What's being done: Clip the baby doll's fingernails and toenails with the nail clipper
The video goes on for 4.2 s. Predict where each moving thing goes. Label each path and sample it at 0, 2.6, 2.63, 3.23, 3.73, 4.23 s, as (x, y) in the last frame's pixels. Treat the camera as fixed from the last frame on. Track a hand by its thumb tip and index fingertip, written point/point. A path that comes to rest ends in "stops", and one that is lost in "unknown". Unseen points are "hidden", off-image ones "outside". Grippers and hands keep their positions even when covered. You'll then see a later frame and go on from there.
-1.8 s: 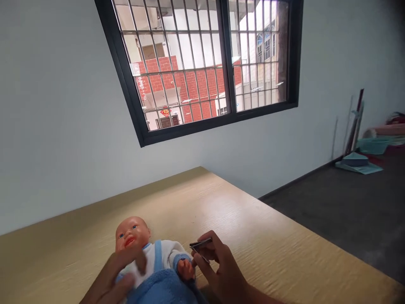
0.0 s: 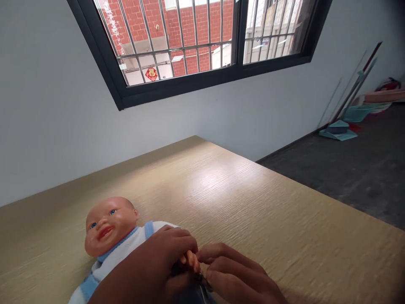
metal nail clipper: hidden hidden hidden (215, 221) (208, 246) outside
baby doll in blue overalls: (133, 258) (128, 260) (128, 260) (126, 262) (139, 266) (142, 303)
left hand: (192, 273)/(188, 275) (195, 283)/(194, 281) (196, 283)/(193, 281) (181, 242)/(179, 231) (161, 280)/(165, 246) outside

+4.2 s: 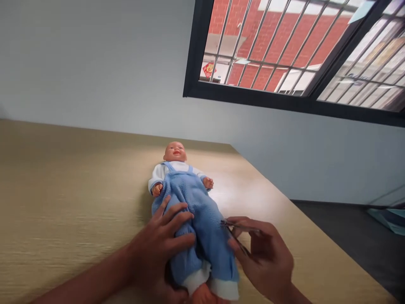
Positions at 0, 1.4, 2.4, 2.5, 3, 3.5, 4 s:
metal nail clipper: (237, 233) outside outside outside outside outside outside
baby doll in blue overalls: (189, 211) (185, 209) (181, 210) stops
left hand: (182, 293)/(193, 245) (195, 270)/(201, 263) (199, 279)/(201, 266) stops
right hand: (231, 237)/(239, 226) outside outside outside outside outside outside

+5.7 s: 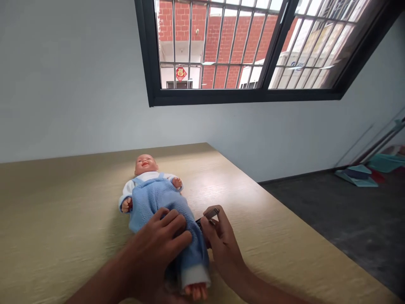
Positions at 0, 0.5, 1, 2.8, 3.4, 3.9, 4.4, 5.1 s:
metal nail clipper: (208, 220) (216, 235) (209, 291) (199, 293) (201, 300) outside (195, 298) (188, 283)
baby doll in blue overalls: (161, 213) (157, 205) (159, 206) (160, 206) (158, 205) stops
left hand: (188, 294)/(185, 252) (181, 246)/(194, 208) (169, 247)/(195, 217) (175, 248)/(194, 217) (179, 252)/(194, 216) (181, 249)/(194, 216) (198, 283)/(197, 216) (200, 282)/(199, 218)
right hand: (202, 217)/(204, 223) (221, 250)/(217, 235) (209, 295)/outside (199, 279)/outside outside (196, 297)/outside unknown

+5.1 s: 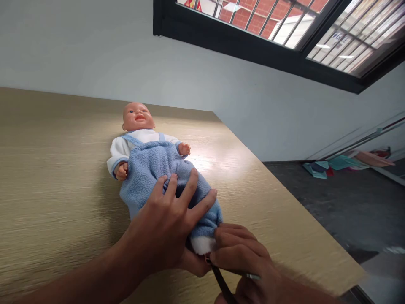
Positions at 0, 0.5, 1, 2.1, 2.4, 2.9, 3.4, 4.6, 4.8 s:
metal nail clipper: (221, 280) (240, 280) (238, 204) (179, 171) (170, 173) (145, 150) (155, 150) (137, 171) (133, 173)
baby doll in blue overalls: (159, 171) (160, 172) (159, 176) (152, 181) (155, 193) (153, 204) (159, 203) (149, 181) (147, 185)
left hand: (208, 256)/(215, 192) (206, 262)/(216, 192) (188, 265)/(216, 196) (139, 244)/(148, 196) (153, 280)/(160, 213) (127, 225)/(137, 206) (132, 170)/(138, 157) (143, 172)/(141, 171) (144, 173)/(139, 172)
right hand: outside/(211, 267) (235, 300)/(224, 256) (229, 210)/(225, 203) (173, 179)/(175, 176) (163, 180)/(170, 179) (139, 147)/(143, 149) (149, 139)/(159, 150) (129, 181)/(127, 168) (128, 182)/(119, 170)

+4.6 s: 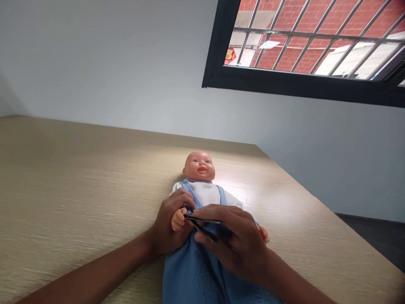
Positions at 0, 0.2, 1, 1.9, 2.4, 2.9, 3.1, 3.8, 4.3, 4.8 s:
metal nail clipper: (202, 225) (200, 226) (202, 237) (204, 240) (198, 248) (202, 251) (197, 253) (194, 262) (194, 260) (192, 259)
baby doll in blue overalls: (206, 232) (203, 236) (196, 240) (191, 241) stops
right hand: (195, 234)/(195, 219) (193, 234)/(190, 221) (194, 244)/(188, 230) (194, 251)/(193, 231) (194, 254)/(187, 240) (193, 257)/(190, 242) (190, 259)/(188, 241) (190, 262)/(181, 252) (190, 259)/(184, 246) (193, 256)/(180, 249)

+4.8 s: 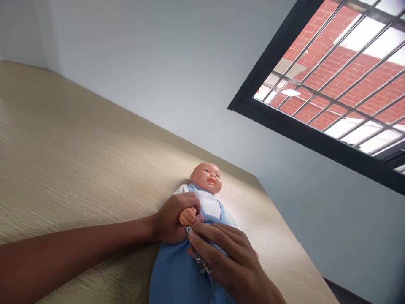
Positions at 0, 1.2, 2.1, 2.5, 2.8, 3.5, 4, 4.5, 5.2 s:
metal nail clipper: (197, 252) (282, 249) (307, 288) (307, 291) (301, 299) (273, 292) (293, 303) (284, 297) (277, 290)
baby doll in blue overalls: (192, 239) (235, 276) (236, 251) (231, 256) (228, 257) (222, 253) (227, 256) (224, 257) (219, 256)
left hand: (205, 220)/(196, 222) (254, 264)/(256, 247) (292, 274)/(268, 262) (280, 275)/(268, 269) (280, 283)/(268, 278) (268, 278)/(265, 271) (278, 276)/(267, 273) (274, 275)/(266, 276) (262, 270)/(264, 274)
right hand: (198, 249)/(188, 239) (284, 238)/(274, 241) (292, 288)/(300, 275) (294, 289)/(294, 280) (284, 297)/(290, 289) (265, 292)/(266, 283) outside/(289, 287) (277, 295)/(279, 290) (270, 290)/(274, 287)

